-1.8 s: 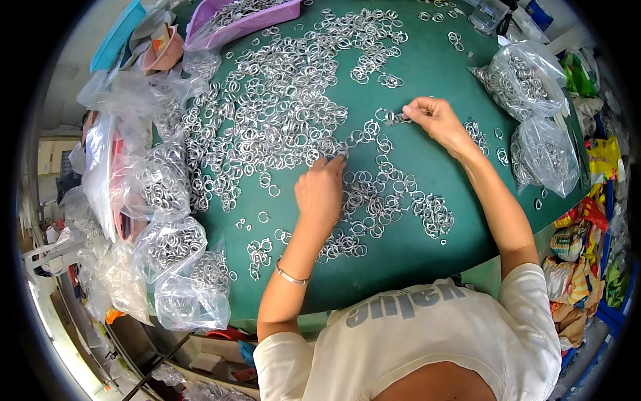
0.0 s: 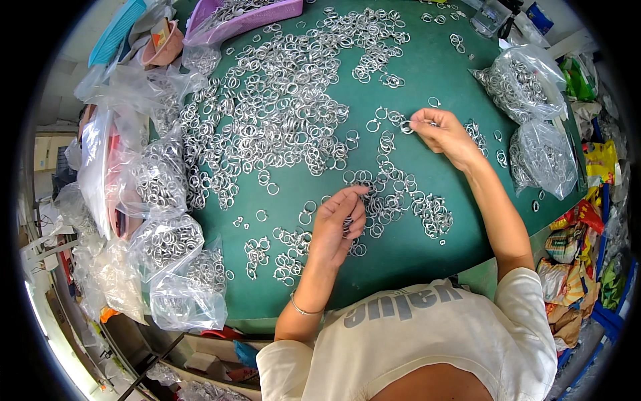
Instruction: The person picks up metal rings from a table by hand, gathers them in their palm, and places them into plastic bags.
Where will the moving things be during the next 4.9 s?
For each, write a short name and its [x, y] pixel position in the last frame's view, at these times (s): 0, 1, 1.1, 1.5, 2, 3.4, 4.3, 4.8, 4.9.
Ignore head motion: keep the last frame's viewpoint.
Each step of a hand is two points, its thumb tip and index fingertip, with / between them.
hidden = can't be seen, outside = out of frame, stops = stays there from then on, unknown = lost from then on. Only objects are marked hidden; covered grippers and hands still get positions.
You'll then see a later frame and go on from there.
handful of silver rings: [431, 123] hidden hidden hidden hidden hidden [372, 128] [366, 134] [366, 134]
left hand: [355, 195]/[367, 189] [359, 196]/[371, 191] [358, 197]/[370, 192] [347, 187]/[353, 175] [304, 180]/[295, 174] [300, 179]/[300, 169] [308, 186]/[304, 183] [300, 167]/[287, 153] [297, 167]/[286, 155]
right hand: [412, 125]/[413, 129] [360, 142]/[360, 132] [362, 141]/[365, 133] [361, 149]/[353, 137] [355, 130]/[348, 127] [336, 145]/[338, 139] [355, 111]/[350, 112] [357, 125]/[350, 130] [351, 118]/[349, 128]

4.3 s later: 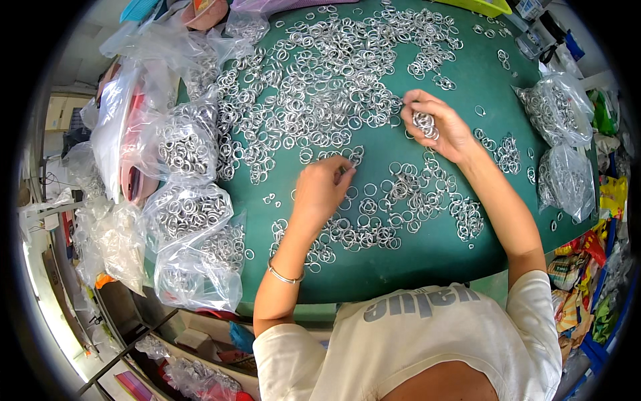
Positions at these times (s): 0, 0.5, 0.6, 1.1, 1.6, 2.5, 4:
left hand: [350, 172]/[346, 168] [343, 151]/[330, 135] [339, 151]/[329, 137] [330, 175]/[329, 168] [336, 174]/[332, 159] [335, 180]/[333, 169] [285, 210]/[297, 203]
right hand: [411, 104]/[405, 105] [412, 118]/[403, 123] [407, 111]/[403, 120] [351, 147]/[351, 142] [402, 125]/[403, 121] [440, 127]/[442, 122] [312, 196]/[303, 188]

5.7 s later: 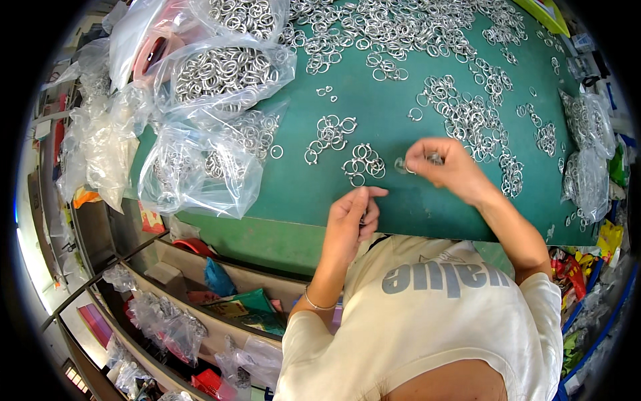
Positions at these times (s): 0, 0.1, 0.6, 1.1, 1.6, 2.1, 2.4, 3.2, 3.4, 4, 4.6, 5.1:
handful of silver rings: [363, 221] [373, 219] [350, 213] [371, 199] [392, 184] [407, 179] [403, 176] [406, 197] [414, 188] [425, 173] [428, 161] [431, 151]
handful of silver rings: [434, 158] [428, 183] [447, 178] [453, 174] [451, 167] [450, 160] [450, 156] hidden hidden [506, 173] stops
single silver ring: hidden hidden hidden hidden hidden hidden hidden [471, 176] [471, 176] [506, 141] hidden hidden
single silver ring: [415, 113] [415, 113] [415, 113] [415, 113] [415, 113] [423, 100] hidden hidden hidden hidden hidden hidden
single silver ring: hidden hidden hidden hidden hidden hidden hidden hidden hidden hidden [460, 131] [492, 145]
left hand: [364, 189]/[385, 199] [369, 182]/[395, 194] [363, 195]/[355, 187] [380, 191]/[380, 184] [403, 172]/[412, 164] [412, 152]/[426, 158] [403, 140]/[418, 143] [415, 165]/[427, 172] [421, 157]/[432, 171] [448, 162]/[448, 158] [398, 119]/[398, 116] [453, 145]/[455, 147]
right hand: [408, 164]/[407, 167] [402, 189]/[400, 189] [431, 151]/[436, 164] [431, 170]/[428, 166] [427, 128]/[429, 123] [425, 122]/[426, 116] [430, 148]/[425, 146] [513, 154]/[509, 141] [477, 178]/[481, 164] [504, 145]/[501, 161] [483, 134]/[484, 123] [497, 145]/[492, 155]

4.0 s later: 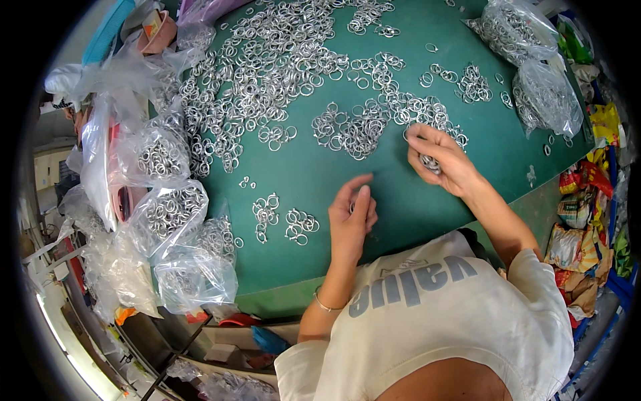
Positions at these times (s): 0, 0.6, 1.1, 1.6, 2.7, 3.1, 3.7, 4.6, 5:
handful of silver rings: [353, 207] [350, 195] [347, 185] [375, 201] [363, 198] [366, 202] [364, 201] [370, 205] [375, 204]
handful of silver rings: [430, 162] [429, 161] [428, 160] [413, 178] [410, 144] [433, 144] hidden hidden hidden
single silver ring: hidden [369, 148] [395, 150] [381, 177] hidden hidden hidden hidden hidden
single silver ring: hidden [376, 141] [376, 141] [376, 141] [396, 127] hidden hidden hidden hidden
left hand: [367, 186]/[371, 179] [313, 169]/[313, 165] [365, 168]/[371, 165] [377, 169]/[393, 176] [362, 183]/[382, 175] [355, 175]/[376, 183] [358, 171]/[365, 166] [371, 180]/[375, 164] [377, 179]/[380, 165]
right hand: [414, 136]/[419, 153] [394, 134]/[389, 124] [407, 141]/[406, 155] [393, 181]/[389, 176] [399, 124]/[391, 124] [427, 117]/[422, 130] [543, 89]/[542, 83] [490, 84]/[481, 78] [448, 181]/[449, 161]

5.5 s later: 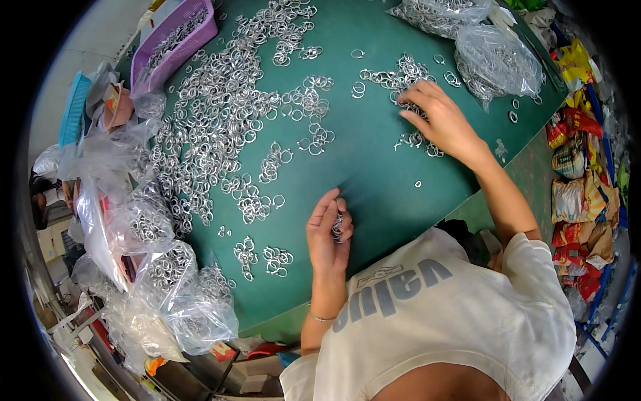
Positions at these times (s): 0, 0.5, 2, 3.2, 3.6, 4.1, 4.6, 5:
handful of silver rings: [338, 227] [348, 211] [346, 203] [324, 204] [317, 197] [343, 198] [334, 213] [322, 200]
linked pair of silver rings: [359, 89] [361, 117] [357, 179] [345, 188] [335, 177] hidden hidden hidden
left hand: [333, 203]/[336, 189] [343, 185]/[349, 172] [362, 185]/[353, 182] [337, 184]/[347, 180] [330, 177]/[337, 172] [321, 168]/[348, 169] [321, 186]/[332, 185] [308, 171]/[320, 165]
right hand: [405, 115]/[403, 100] [369, 111]/[366, 117] [361, 169]/[358, 176] [376, 115]/[378, 126] [357, 52]/[359, 45] [344, 162]/[338, 151] [338, 140]/[336, 125] [326, 179]/[321, 173]

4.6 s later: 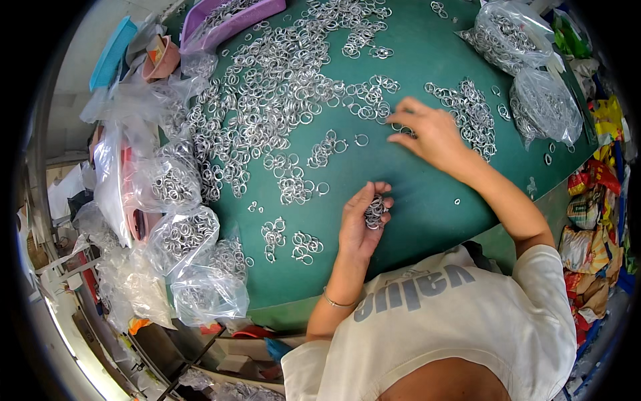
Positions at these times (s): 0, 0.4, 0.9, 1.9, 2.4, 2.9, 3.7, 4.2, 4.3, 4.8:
handful of silver rings: [375, 212] [364, 197] [368, 195] [356, 187] [355, 195] [360, 207] hidden hidden hidden hidden
linked silver rings: hidden hidden [378, 125] [382, 167] [385, 169] [387, 176] [391, 188] [398, 196] [402, 202] [415, 228]
left hand: [368, 183]/[378, 184] [358, 165]/[369, 163] [371, 163]/[374, 155] [371, 168]/[378, 162] [379, 181]/[375, 164] [379, 183]/[375, 177] [385, 196]/[388, 188] [388, 205]/[391, 196] [393, 210]/[397, 199] [398, 231]/[402, 224]
right hand: [393, 142]/[393, 128] [376, 178]/[372, 170] [381, 113]/[383, 119] [388, 158]/[379, 151] [396, 174]/[390, 169] [394, 175]/[394, 178] [399, 187]/[410, 186] [413, 199]/[416, 197] [416, 207]/[419, 202] [415, 230]/[424, 227]

